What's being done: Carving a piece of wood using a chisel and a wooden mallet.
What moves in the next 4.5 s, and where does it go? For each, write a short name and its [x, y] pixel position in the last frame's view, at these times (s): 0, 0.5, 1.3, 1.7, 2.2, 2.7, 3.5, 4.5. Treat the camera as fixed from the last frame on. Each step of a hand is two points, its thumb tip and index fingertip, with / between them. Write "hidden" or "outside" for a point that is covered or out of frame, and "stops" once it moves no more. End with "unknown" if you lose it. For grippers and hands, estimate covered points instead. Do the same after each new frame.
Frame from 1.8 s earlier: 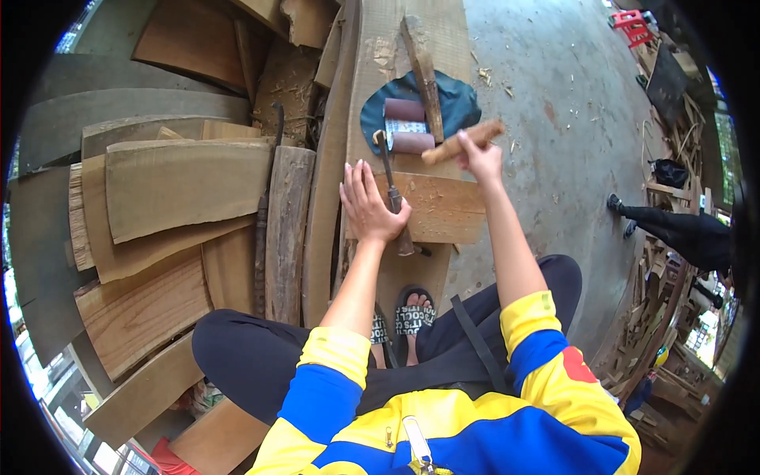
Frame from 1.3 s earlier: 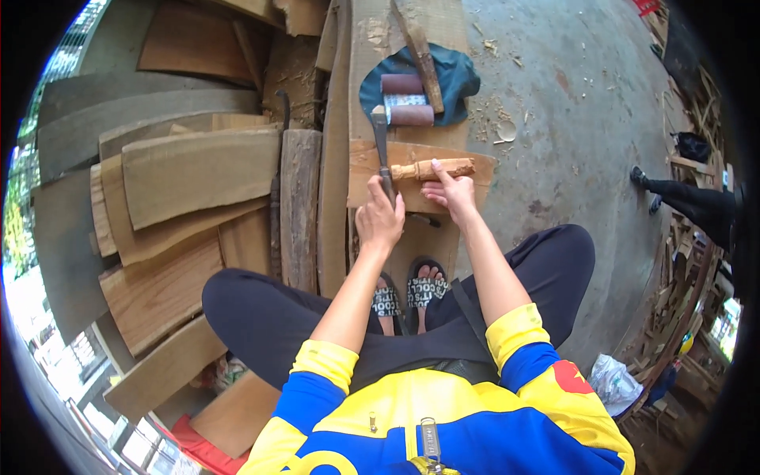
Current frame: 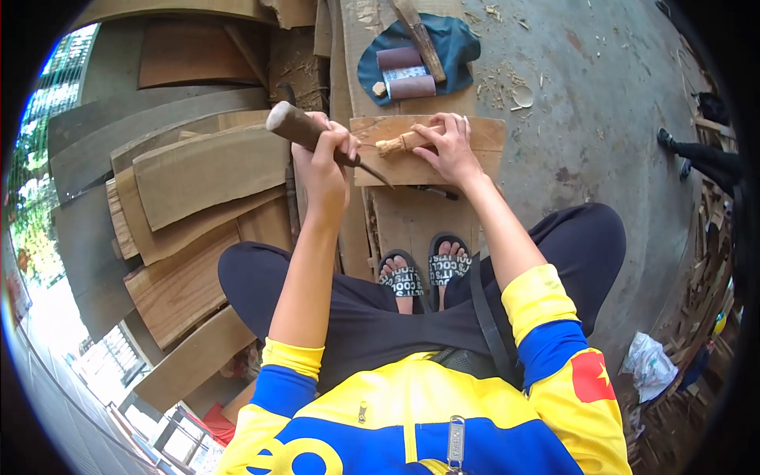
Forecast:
chisel with round wooden handle: [330, 146] [360, 118] [357, 121] [354, 126] [362, 162] [356, 142] [376, 156] [401, 143]
small carved wood piece: [411, 140] [414, 139] [412, 139] [413, 138] [416, 140] [415, 141] [419, 142] [423, 129]
long wooden club mallet: [420, 36] [420, 36] [420, 36] [420, 36] [420, 36] [420, 36] [420, 36] outside
left hand: [343, 124]/[328, 125] [373, 88]/[361, 105] [366, 95]/[358, 112] [360, 106]/[354, 119] [365, 161]/[364, 163] [365, 133]/[359, 144] [398, 143]/[391, 154] [425, 129]/[416, 139]
right hand: [418, 151]/[417, 130] [420, 151]/[416, 127] [420, 150]/[415, 125] [417, 151]/[415, 127] [417, 154]/[412, 127] [417, 155]/[413, 128] [422, 150]/[418, 124] [498, 50]/[507, 49]

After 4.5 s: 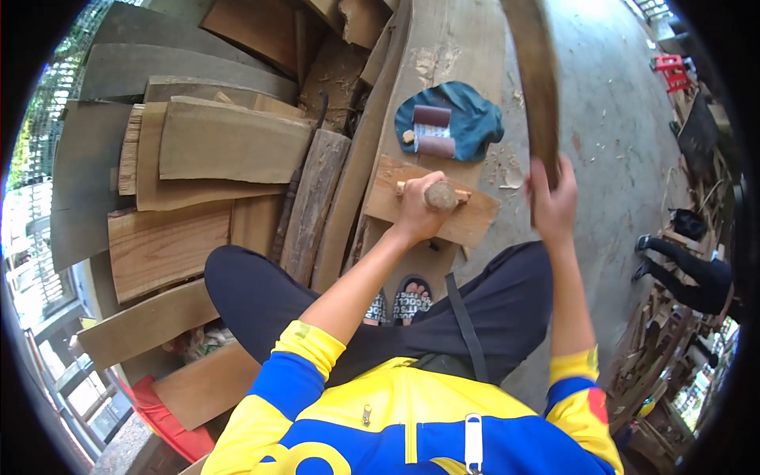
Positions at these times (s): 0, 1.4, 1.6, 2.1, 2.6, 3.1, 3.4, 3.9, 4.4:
chisel with round wooden handle: [432, 196] [462, 194] [458, 189] [394, 148] [411, 129] [418, 130] [434, 155] [459, 212] [458, 191]
long wooden club mallet: [539, 101] [532, 212] [643, 267] [491, 224] [466, 224] [468, 227] [469, 228] [592, 320] [604, 274]
left hand: [455, 193]/[444, 197] [487, 199]/[474, 187] [482, 194]/[467, 180] [412, 133]/[410, 142] [426, 101]/[421, 112] [431, 88]/[424, 95] [455, 153]/[446, 150] [484, 225]/[476, 207] [491, 198]/[474, 184]
right hand: [534, 161]/[538, 159] [518, 310]/[535, 302] [561, 331]/[571, 310] [493, 254]/[485, 270] [467, 246]/[464, 264] [465, 251]/[463, 267] [465, 253]/[464, 268] [539, 354]/[557, 323] [549, 356]/[580, 322]

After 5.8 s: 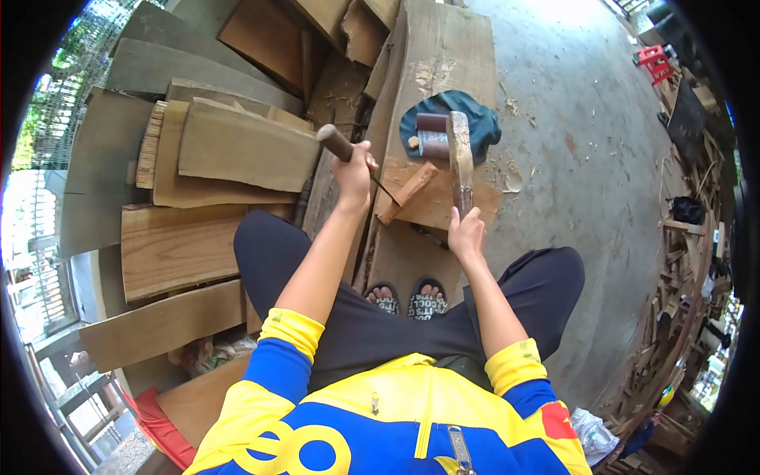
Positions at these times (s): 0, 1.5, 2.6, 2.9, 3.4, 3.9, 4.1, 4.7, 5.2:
chisel with round wooden handle: [360, 164] [364, 157] [348, 157] [359, 158] [360, 171] [375, 171] [376, 171] [359, 171] [365, 161]
small carved wood piece: [407, 192] [450, 191] [463, 182] [456, 182] [456, 184] [453, 186] [437, 192] [442, 192] [421, 176]
left hand: [368, 142]/[363, 152] [359, 120]/[358, 134] [328, 119]/[328, 138] [340, 120]/[343, 140] [331, 134]/[337, 152] [365, 132]/[366, 154] [369, 131]/[368, 153] [335, 133]/[339, 150] [363, 129]/[361, 145]
right hand: [454, 210]/[469, 218] [448, 149]/[450, 157] [469, 143]/[469, 143] [463, 144]/[463, 145] [470, 148]/[468, 150] [447, 155]/[447, 154] [423, 165]/[423, 164] [450, 155]/[449, 161] [428, 148]/[431, 153]

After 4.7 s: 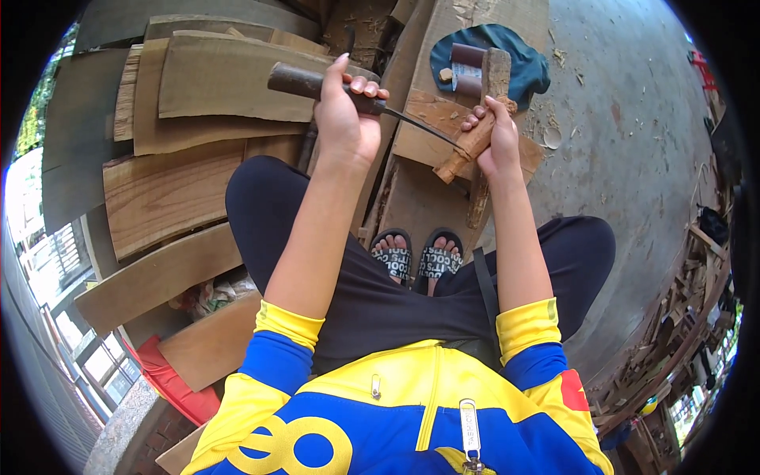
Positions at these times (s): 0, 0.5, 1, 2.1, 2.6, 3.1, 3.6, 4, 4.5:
chisel with round wooden handle: [370, 104] [378, 92] [384, 106] [431, 124] [423, 120] [423, 128] [431, 132] [429, 125] [445, 122]
small carved wood piece: [475, 140] [451, 117] [439, 130] [462, 121] [458, 121] [459, 120] [464, 112] [470, 119] [470, 119]
long wooden club mallet: [492, 119] [492, 119] [492, 119] [492, 119] [492, 119] [492, 119] [492, 119] [494, 136] [502, 143]
left hand: [341, 57]/[345, 78] [378, 52]/[374, 73] [419, 81]/[405, 97] [460, 124]/[447, 132] [453, 117]/[440, 126] [455, 126]/[443, 135] [462, 134]/[449, 143] [460, 128]/[447, 137] [474, 128]/[461, 135]
right hand: [488, 96]/[487, 104] [462, 84]/[465, 90] [443, 105]/[464, 97] [437, 101]/[454, 86] [434, 101]/[452, 83] [436, 101]/[451, 86] [439, 102]/[453, 88] [467, 109]/[487, 114] [487, 144]/[498, 161]

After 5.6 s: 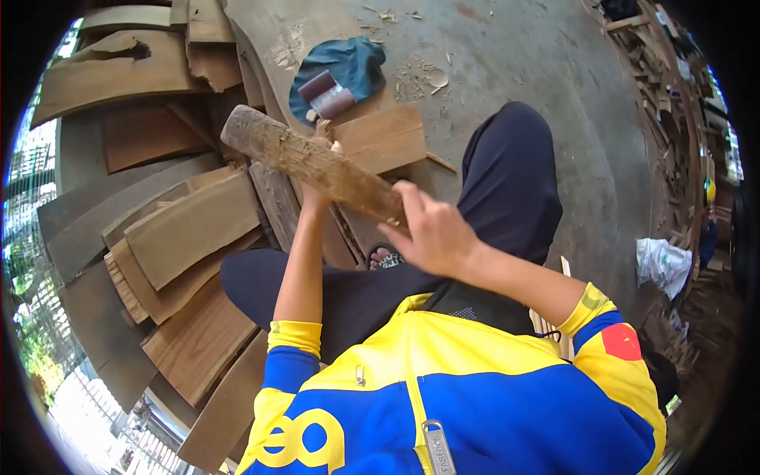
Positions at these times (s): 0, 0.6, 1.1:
long wooden club mallet: [327, 170] [373, 119] [361, 124]
left hand: [342, 149]/[341, 140] [307, 139]/[306, 152] [325, 138]/[322, 150]
right hand: [390, 222]/[404, 178] [366, 135]/[392, 132] [372, 157]/[391, 147]

